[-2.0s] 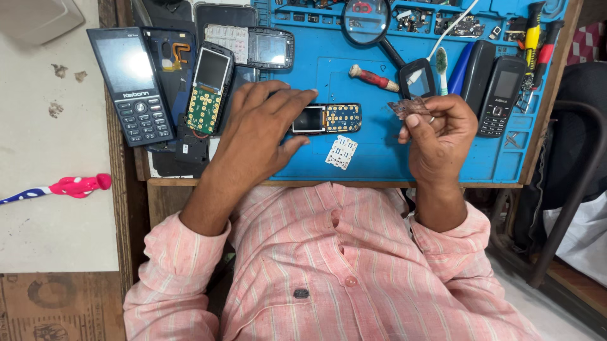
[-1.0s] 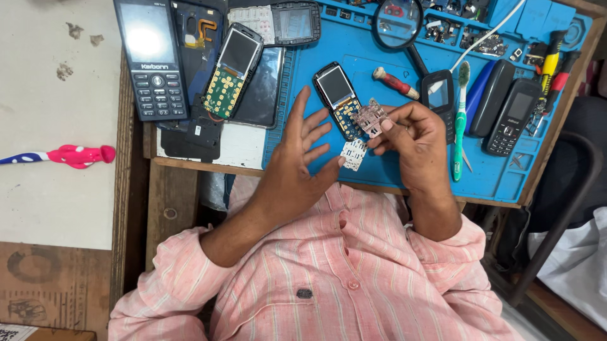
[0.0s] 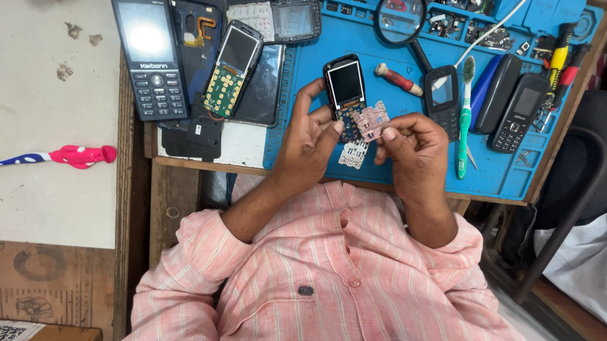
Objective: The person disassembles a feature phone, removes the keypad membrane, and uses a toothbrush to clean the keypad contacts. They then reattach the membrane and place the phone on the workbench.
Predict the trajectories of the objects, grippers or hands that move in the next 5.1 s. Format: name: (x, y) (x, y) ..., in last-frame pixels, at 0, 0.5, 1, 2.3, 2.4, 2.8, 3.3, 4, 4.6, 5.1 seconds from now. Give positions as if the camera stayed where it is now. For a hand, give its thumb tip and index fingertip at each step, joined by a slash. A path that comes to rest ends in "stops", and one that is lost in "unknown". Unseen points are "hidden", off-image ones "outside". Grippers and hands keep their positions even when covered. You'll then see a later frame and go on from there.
white and reflective keypad dome membrane: (372, 121) (358, 125) stops
right hand: (387, 132)/(388, 129) (375, 131)/(374, 135) (371, 131)/(371, 134) (370, 131)/(368, 133) (368, 131)/(369, 133) (374, 129)/(368, 131) (372, 130)/(374, 131) (370, 131)/(374, 132) stops

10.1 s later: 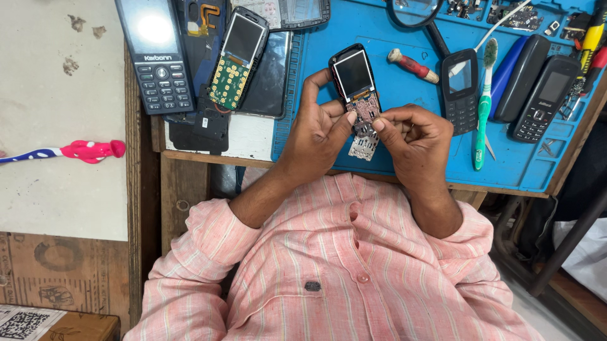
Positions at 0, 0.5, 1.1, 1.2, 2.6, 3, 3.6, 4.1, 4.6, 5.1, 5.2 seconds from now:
right hand: (376, 122)/(380, 118) (375, 122)/(380, 117) (373, 123)/(381, 117) (374, 124)/(382, 117) (376, 121)/(387, 119) (376, 121)/(388, 118) (397, 121)/(397, 117) (396, 125)/(399, 121) (387, 123)/(398, 118) stops

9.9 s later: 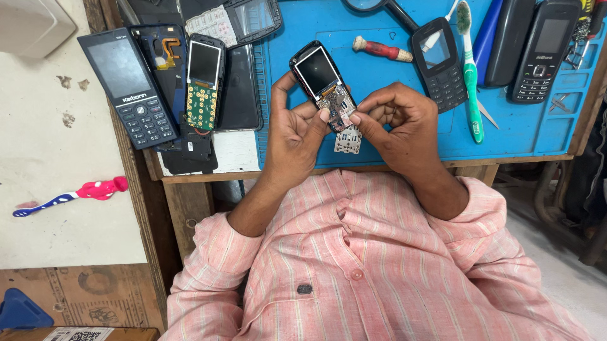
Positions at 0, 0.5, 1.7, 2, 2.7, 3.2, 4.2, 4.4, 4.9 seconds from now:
opened feature phone with blue circuit board: (324, 86) (324, 87) (326, 87) (324, 87) (326, 87) (326, 88) (324, 90) (326, 93) (338, 100)
right hand: (354, 116)/(362, 107) (353, 116)/(361, 107) (357, 119)/(360, 103) (357, 119)/(360, 104) (364, 111)/(364, 102) (369, 112)/(366, 103) (362, 124)/(358, 111) (350, 128)/(347, 118) (346, 120)/(353, 113)

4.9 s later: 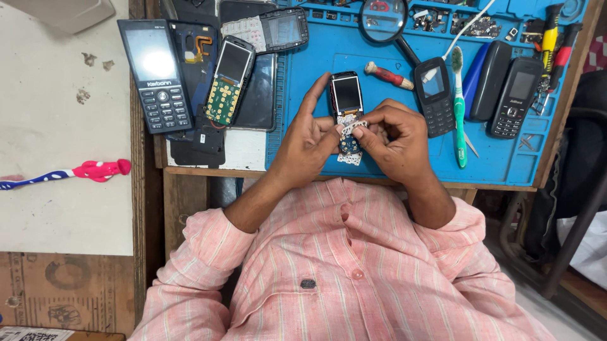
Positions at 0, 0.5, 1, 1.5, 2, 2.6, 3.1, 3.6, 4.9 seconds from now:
opened feature phone with blue circuit board: (348, 112) (350, 112) (349, 110) (352, 109) (352, 106) (349, 104) (328, 94) (320, 93) (320, 91)
white and reflective keypad dome membrane: (351, 124) (353, 125) (351, 122) (354, 120) (387, 108) (416, 100) (408, 104) (400, 111) (372, 139)
left hand: (340, 128)/(324, 75) (341, 127)/(325, 74) (342, 124)/(324, 73) (343, 123)/(325, 70) (344, 123)/(324, 69) (342, 123)/(319, 67) (320, 117)/(295, 55) (318, 117)/(313, 85) (372, 127)/(376, 121)
right hand: (353, 130)/(359, 125) (356, 130)/(361, 126) (359, 136)/(361, 126) (365, 132)/(368, 124) (406, 113)/(404, 108) (431, 100)/(435, 85) (419, 110)/(430, 81) (409, 116)/(413, 96) (385, 124)/(391, 119)

